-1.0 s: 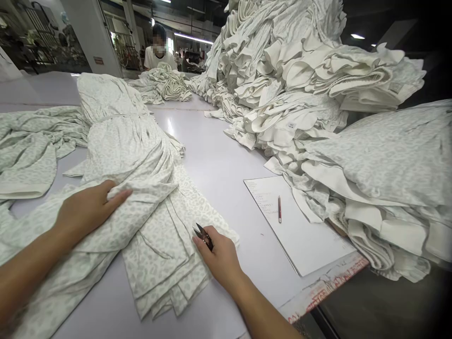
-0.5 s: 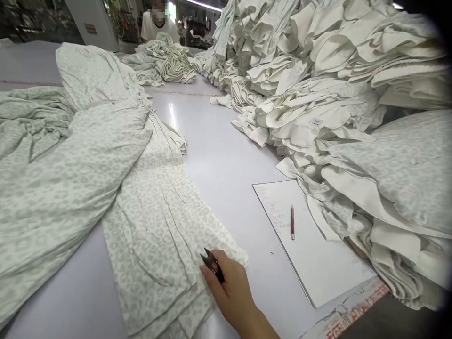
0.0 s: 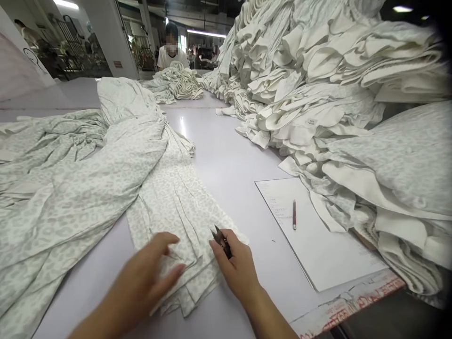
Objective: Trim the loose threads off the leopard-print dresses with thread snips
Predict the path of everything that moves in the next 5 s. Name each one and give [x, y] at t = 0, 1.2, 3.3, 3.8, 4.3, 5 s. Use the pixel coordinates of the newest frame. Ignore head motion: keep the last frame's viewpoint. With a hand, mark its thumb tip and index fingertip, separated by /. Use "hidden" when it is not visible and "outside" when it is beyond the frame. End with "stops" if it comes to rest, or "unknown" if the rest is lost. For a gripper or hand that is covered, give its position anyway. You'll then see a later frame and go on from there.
black thread snips: [222, 242] [218, 241] [180, 291] [204, 263] [185, 285] [188, 281]
left hand: [175, 257]/[174, 238] [165, 272]/[167, 254] [159, 285]/[168, 261] [165, 260]/[166, 275] [164, 254]/[148, 280] [168, 259]/[160, 285]
right hand: [214, 240]/[217, 247] [210, 241]/[215, 248] [166, 299]/[175, 302] [191, 264]/[192, 268] [171, 294]/[180, 289] [179, 283]/[186, 293]

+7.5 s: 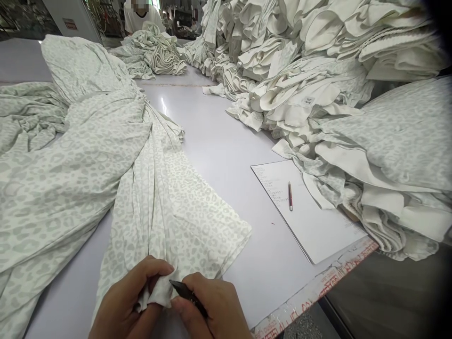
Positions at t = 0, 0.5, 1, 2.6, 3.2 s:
black thread snips: [187, 295] [183, 303] [200, 276] [249, 259] [257, 260]
leopard-print dress: hidden hidden hidden [178, 204] [178, 214]
right hand: [175, 301]/[180, 308] [164, 318]/[175, 301] [183, 285]/[189, 282] [236, 255]/[239, 268] [246, 255]/[249, 269]

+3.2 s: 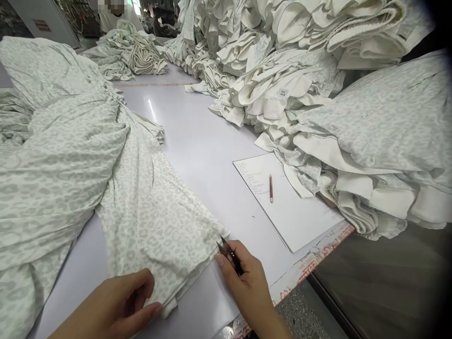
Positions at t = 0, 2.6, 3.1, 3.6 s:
black thread snips: [230, 255] [201, 256] [175, 293] [172, 296]
leopard-print dress: [152, 217] [147, 208] [149, 216] [147, 216]
right hand: [218, 251]/[223, 265] [189, 259]/[195, 267] [165, 298]/[175, 303] [161, 300]/[173, 304]

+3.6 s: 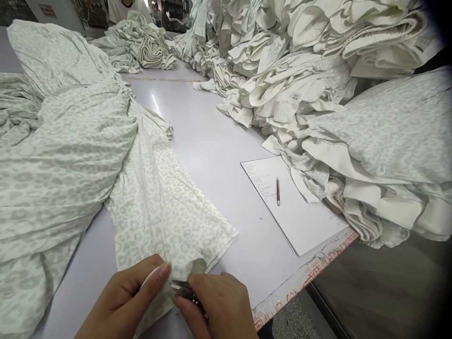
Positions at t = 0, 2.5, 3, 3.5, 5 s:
black thread snips: [188, 293] hidden hidden [218, 267] [241, 254]
leopard-print dress: hidden hidden hidden [155, 204] [80, 168]

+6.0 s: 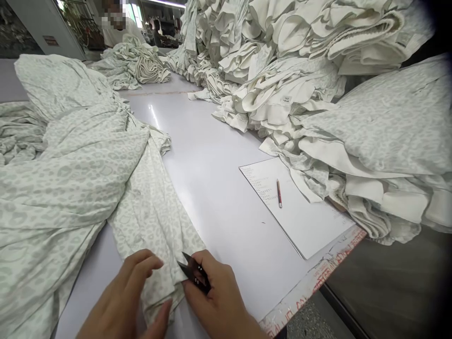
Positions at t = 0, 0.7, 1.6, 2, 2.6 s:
black thread snips: [196, 273] [187, 297] [215, 252] [189, 283] [193, 284]
left hand: [165, 290]/[166, 258] [167, 282]/[173, 263] [168, 265]/[170, 277] [165, 256]/[151, 290] [165, 260]/[150, 295]
right hand: [189, 283]/[189, 282] [173, 311]/[179, 307] [201, 257]/[205, 266] [174, 293]/[187, 290] [178, 291]/[191, 298]

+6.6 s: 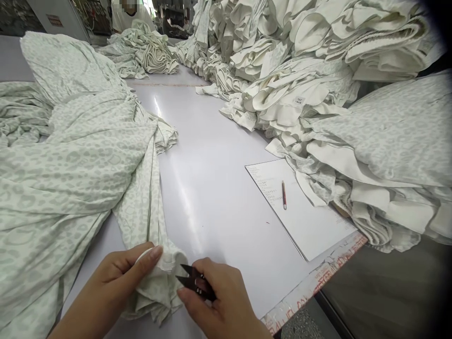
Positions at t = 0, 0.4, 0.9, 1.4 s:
black thread snips: [196, 282] [185, 283] [184, 285] [180, 283]
left hand: [166, 257]/[158, 281] [169, 255]/[154, 288] [170, 255]/[148, 289] [169, 265]/[147, 288]
right hand: [179, 293]/[191, 291] [175, 286]/[184, 296] [173, 289]/[183, 291] [174, 289]/[181, 293]

